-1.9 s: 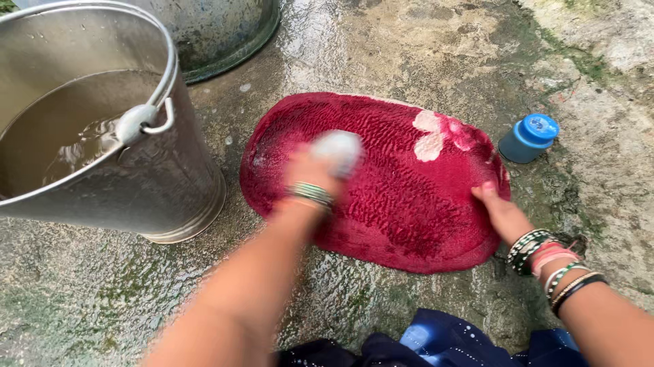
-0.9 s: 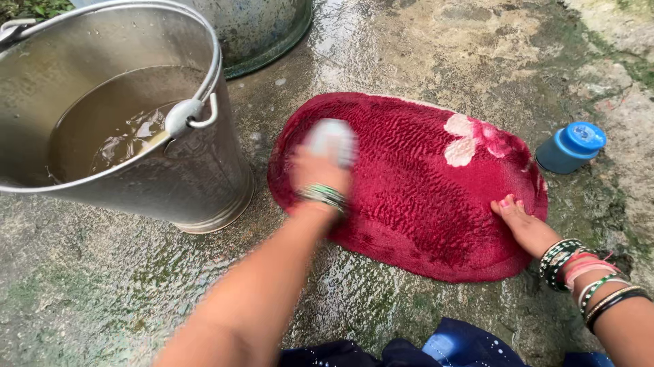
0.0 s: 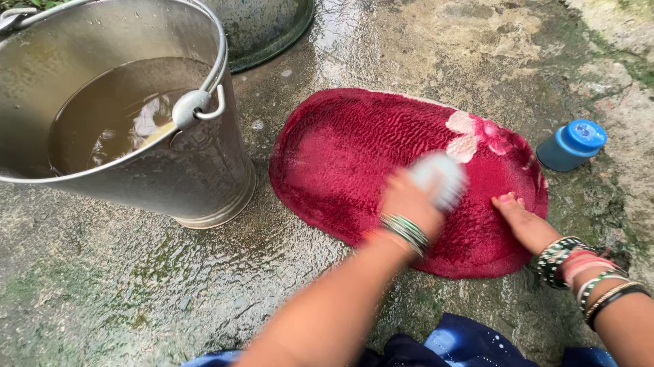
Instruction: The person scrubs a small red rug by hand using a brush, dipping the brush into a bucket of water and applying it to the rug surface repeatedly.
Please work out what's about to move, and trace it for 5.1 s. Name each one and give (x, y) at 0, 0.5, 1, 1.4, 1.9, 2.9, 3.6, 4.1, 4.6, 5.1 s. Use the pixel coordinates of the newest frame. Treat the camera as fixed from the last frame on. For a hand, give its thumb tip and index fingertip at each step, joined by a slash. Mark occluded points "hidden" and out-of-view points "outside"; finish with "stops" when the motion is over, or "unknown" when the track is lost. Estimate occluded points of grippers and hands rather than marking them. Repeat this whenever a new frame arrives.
pale blue oval scrub brush: (434, 181) (298, 139) (429, 188) (343, 146) (323, 148) (335, 143) (305, 141) (372, 162) (472, 218) (305, 145)
left hand: (424, 204)/(430, 177) (306, 148)/(295, 128) (422, 213)/(399, 181) (349, 171)/(332, 138) (325, 152)/(309, 150) (342, 166)/(333, 136) (307, 147)/(303, 133) (369, 177)/(349, 165) (458, 231)/(482, 214) (310, 160)/(305, 134)
right hand: (503, 208)/(496, 197) (521, 191)/(504, 195) (513, 202)/(503, 202) (503, 207)/(493, 202) (508, 208)/(498, 202) (506, 204)/(497, 201) (506, 201)/(495, 201) (504, 197)/(495, 202) (510, 193)/(497, 201) (499, 215)/(488, 197)

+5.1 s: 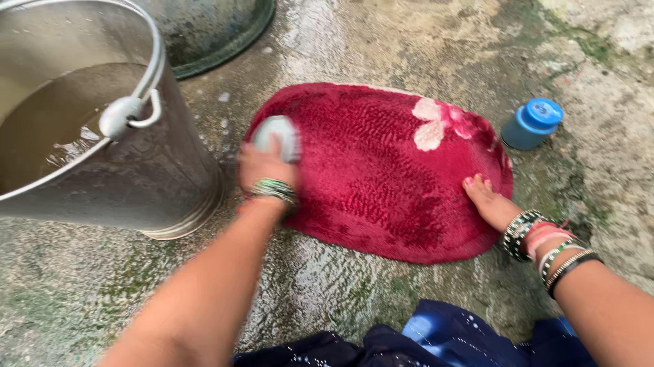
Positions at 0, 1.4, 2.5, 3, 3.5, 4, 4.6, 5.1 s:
pale blue oval scrub brush: (275, 142) (258, 139) (442, 192) (270, 137) (341, 152) (452, 208) (340, 143) (284, 142)
left hand: (281, 157)/(275, 130) (261, 156)/(259, 125) (429, 212)/(447, 184) (274, 150)/(265, 128) (333, 178)/(311, 156) (443, 222)/(457, 201) (344, 174)/(336, 136) (279, 164)/(281, 134)
right hand: (474, 195)/(463, 178) (471, 192)/(467, 178) (478, 179)/(473, 172) (471, 197)/(460, 180) (472, 189)/(470, 178) (482, 174)/(479, 175) (475, 190)/(466, 174) (473, 190)/(471, 180)

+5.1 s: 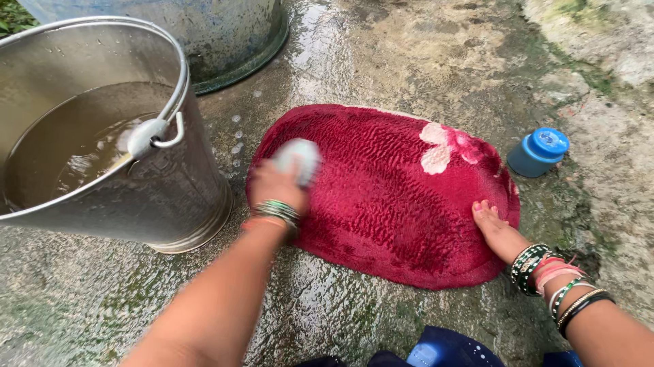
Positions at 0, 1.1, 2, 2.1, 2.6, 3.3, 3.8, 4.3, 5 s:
pale blue oval scrub brush: (294, 163) (381, 176) (454, 232) (425, 206) (376, 177) (337, 168) (284, 161) (453, 230) (447, 229)
left hand: (289, 184)/(292, 155) (377, 202)/(381, 171) (437, 236)/(451, 216) (404, 224)/(425, 203) (374, 207)/(373, 173) (335, 194)/(330, 167) (284, 180)/(285, 155) (432, 243)/(448, 215) (429, 241)/(445, 215)
right hand: (479, 217)/(476, 207) (478, 215)/(472, 205) (488, 209)/(481, 207) (485, 216)/(479, 204) (479, 214)/(470, 202) (474, 222)/(467, 208) (469, 220)/(473, 208) (489, 205)/(482, 205) (485, 213)/(478, 205)

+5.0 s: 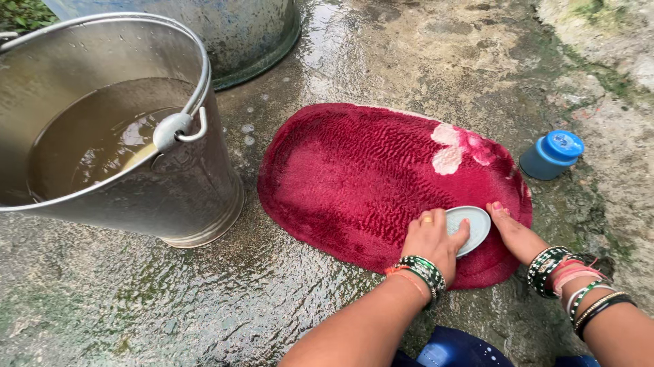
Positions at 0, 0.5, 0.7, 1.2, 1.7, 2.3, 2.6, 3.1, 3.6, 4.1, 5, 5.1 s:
pale blue oval scrub brush: (462, 230) (313, 159) (453, 218) (293, 156) (353, 175) (426, 213) (273, 157) (419, 204) (434, 208) (285, 157) (396, 192) (460, 229)
left hand: (443, 242)/(460, 217) (319, 185)/(307, 157) (439, 240)/(456, 208) (300, 176)/(293, 145) (346, 201)/(333, 176) (407, 232)/(428, 206) (272, 176)/(272, 147) (401, 218)/(407, 210) (429, 231)/(428, 201) (289, 172)/(283, 147) (395, 224)/(388, 202) (450, 245)/(460, 221)
right hand: (499, 215)/(491, 207) (489, 225)/(480, 209) (496, 209)/(487, 211) (488, 227)/(479, 208) (494, 215)/(486, 211) (500, 210)/(491, 208) (490, 225)/(480, 209) (497, 210)/(490, 205) (495, 208)/(487, 206) (489, 229)/(478, 211) (490, 216)/(482, 205) (494, 213)/(490, 204)

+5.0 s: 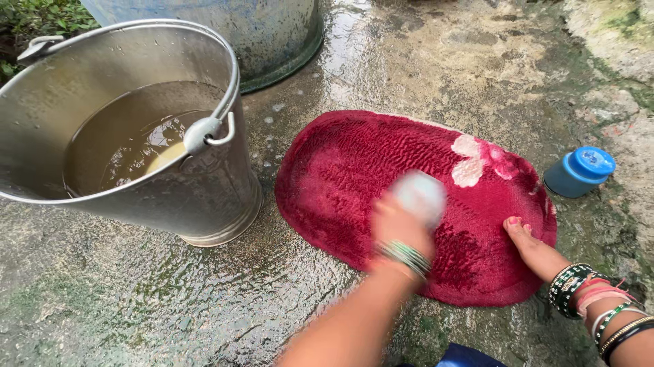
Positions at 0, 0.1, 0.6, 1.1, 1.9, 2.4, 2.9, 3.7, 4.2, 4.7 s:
pale blue oval scrub brush: (416, 201) (482, 243) (316, 164) (347, 171) (323, 164) (472, 230) (382, 179) (427, 197) (299, 159) (463, 218)
left hand: (414, 234)/(408, 211) (471, 258)/(483, 234) (324, 183)/(313, 161) (339, 194)/(342, 171) (324, 164)/(301, 159) (458, 239)/(457, 219) (383, 199)/(383, 171) (432, 221)/(389, 190) (310, 181)/(306, 151) (439, 233)/(457, 213)
right hand: (512, 230)/(503, 219) (516, 228)/(511, 218) (508, 235)/(502, 221) (518, 229)/(516, 218) (517, 223)/(514, 216) (523, 221)/(519, 215) (515, 227)/(510, 216) (516, 223)/(514, 214) (512, 231)/(508, 219) (518, 220)/(514, 213)

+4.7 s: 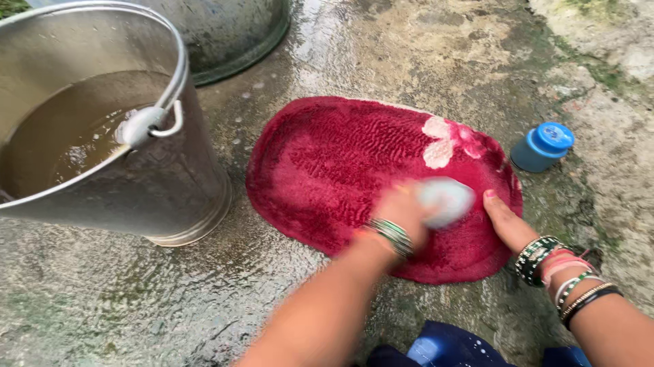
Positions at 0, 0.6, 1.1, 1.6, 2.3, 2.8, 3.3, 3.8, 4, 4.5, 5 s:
pale blue oval scrub brush: (440, 202) (439, 202) (280, 151) (364, 174) (408, 194) (421, 202) (266, 151) (398, 193) (271, 152) (435, 209) (406, 191)
left hand: (417, 219)/(434, 198) (428, 220)/(439, 195) (286, 170)/(279, 141) (347, 197)/(358, 183) (387, 214)/(400, 195) (414, 218)/(414, 200) (279, 172)/(271, 143) (379, 216)/(389, 195) (282, 178)/(279, 144) (415, 222)/(441, 203) (402, 215)/(376, 184)

